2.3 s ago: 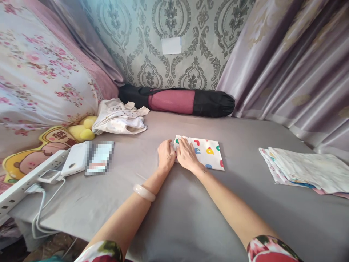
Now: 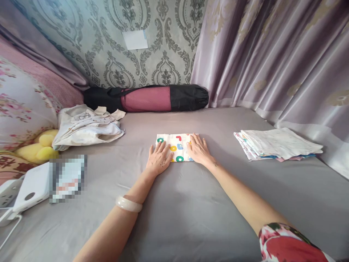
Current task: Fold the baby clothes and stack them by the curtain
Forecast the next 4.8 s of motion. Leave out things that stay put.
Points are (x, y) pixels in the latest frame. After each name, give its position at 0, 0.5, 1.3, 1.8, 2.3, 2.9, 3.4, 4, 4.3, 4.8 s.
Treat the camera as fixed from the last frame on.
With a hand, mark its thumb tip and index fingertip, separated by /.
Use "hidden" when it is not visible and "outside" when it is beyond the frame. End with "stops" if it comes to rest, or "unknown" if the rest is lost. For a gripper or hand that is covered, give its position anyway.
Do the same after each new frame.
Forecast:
white baby garment with colorful letters: (179, 148) (179, 148) (180, 148) (180, 148) (178, 135) (179, 135) (179, 147) stops
left hand: (172, 153)/(171, 145) (172, 147)/(169, 144) (165, 139)/(167, 135) (164, 137)/(166, 135) (163, 122)/(163, 120) (158, 137)/(166, 133) (160, 157)/(170, 155) (163, 154)/(171, 150) (177, 144)/(177, 136) (178, 143)/(177, 136)
right hand: (188, 144)/(190, 136) (188, 144)/(189, 138) (191, 137)/(189, 135) (191, 136)/(188, 134) (194, 125)/(192, 125) (199, 136)/(192, 136) (201, 155)/(191, 157) (196, 150)/(188, 152) (181, 143)/(178, 136) (181, 144)/(179, 136)

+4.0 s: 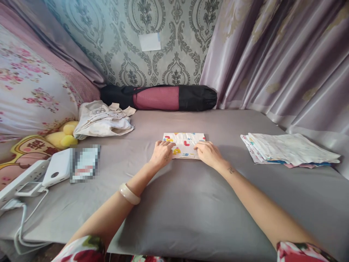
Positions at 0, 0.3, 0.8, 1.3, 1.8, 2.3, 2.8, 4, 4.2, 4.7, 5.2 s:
left hand: (169, 150)/(176, 147) (183, 142)/(183, 135) (183, 141)/(183, 134) (181, 140)/(172, 133) (177, 139)/(173, 134) (177, 141)/(173, 134) (182, 143)/(179, 138) (157, 147)/(161, 141) (157, 147)/(161, 141) (158, 145)/(161, 140) (172, 150)/(172, 144)
right hand: (201, 149)/(193, 150) (186, 141)/(183, 135) (186, 142)/(184, 135) (189, 139)/(195, 134) (193, 139)/(197, 134) (193, 140)/(196, 134) (186, 141)/(187, 134) (170, 142)/(172, 135) (169, 142)/(171, 135) (163, 142)/(163, 136) (176, 140)/(177, 134)

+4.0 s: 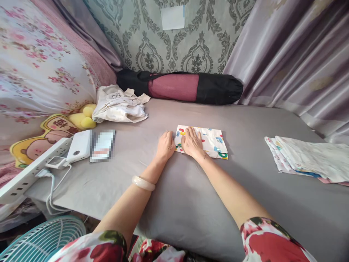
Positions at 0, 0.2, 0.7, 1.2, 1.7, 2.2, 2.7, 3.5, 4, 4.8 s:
left hand: (170, 139)/(175, 134) (170, 139)/(174, 133) (171, 137)/(175, 132) (186, 144)/(186, 138) (187, 145)/(186, 138) (187, 146)/(186, 138) (187, 146)/(186, 138) (189, 150)/(188, 138) (177, 135)/(172, 136) unknown
right hand: (183, 136)/(186, 129) (183, 136)/(185, 129) (177, 135)/(177, 128) (190, 134)/(191, 127) (196, 132)/(199, 126) (200, 133)/(202, 128) (207, 136)/(210, 130) (199, 143)/(203, 135) (227, 139)/(224, 144) (220, 143)/(219, 145)

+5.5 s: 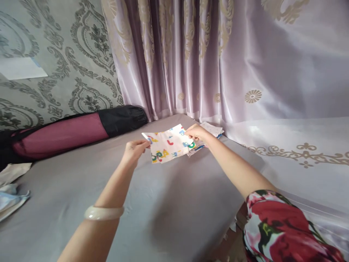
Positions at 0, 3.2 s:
white baby garment with colorful letters: (169, 144) (203, 133)

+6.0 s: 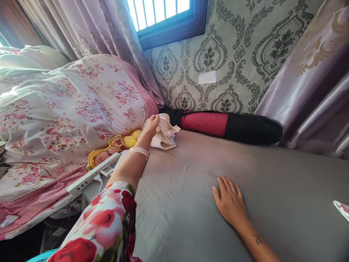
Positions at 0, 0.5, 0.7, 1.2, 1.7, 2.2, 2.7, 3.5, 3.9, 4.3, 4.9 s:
white baby wrap top with ties: hidden (189, 141) (206, 149) (225, 177) (239, 174) (248, 188) (243, 190) (248, 192) (254, 184) (252, 186) (260, 181)
right hand: (216, 189)/(218, 179) (216, 189)/(218, 179) (224, 185)/(225, 176) (234, 182)/(230, 179) (283, 179)/(276, 172) (281, 191)/(282, 199) (258, 181)/(250, 173) (254, 180)/(251, 178) (272, 172)/(271, 173) (273, 173)/(271, 175) (291, 172)/(287, 174)

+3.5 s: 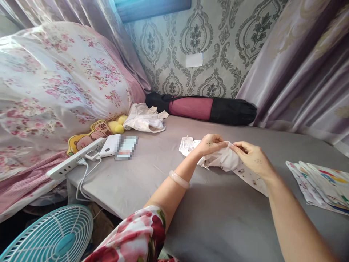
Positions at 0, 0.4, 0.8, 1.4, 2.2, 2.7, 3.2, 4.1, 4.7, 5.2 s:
white baby wrap top with ties: (226, 158) (231, 152) (229, 153) (236, 149) (244, 154) (252, 154) (240, 153) (233, 137) (234, 127) (230, 140)
left hand: (229, 143)/(224, 146) (222, 144)/(223, 139) (217, 147)/(211, 152) (219, 153)/(218, 142) (225, 154)/(223, 151) (224, 153)/(218, 146) (213, 133)/(214, 134) (207, 112)/(209, 114) (204, 106)/(203, 108) (207, 99)/(204, 104)
right hand: (231, 146)/(229, 147) (245, 140)/(245, 143) (246, 141)/(245, 144) (258, 137)/(256, 140) (257, 137)/(256, 141) (274, 136)/(272, 140) (265, 138)/(262, 141) (274, 125)/(264, 124) (275, 120)/(269, 120) (276, 113)/(266, 112)

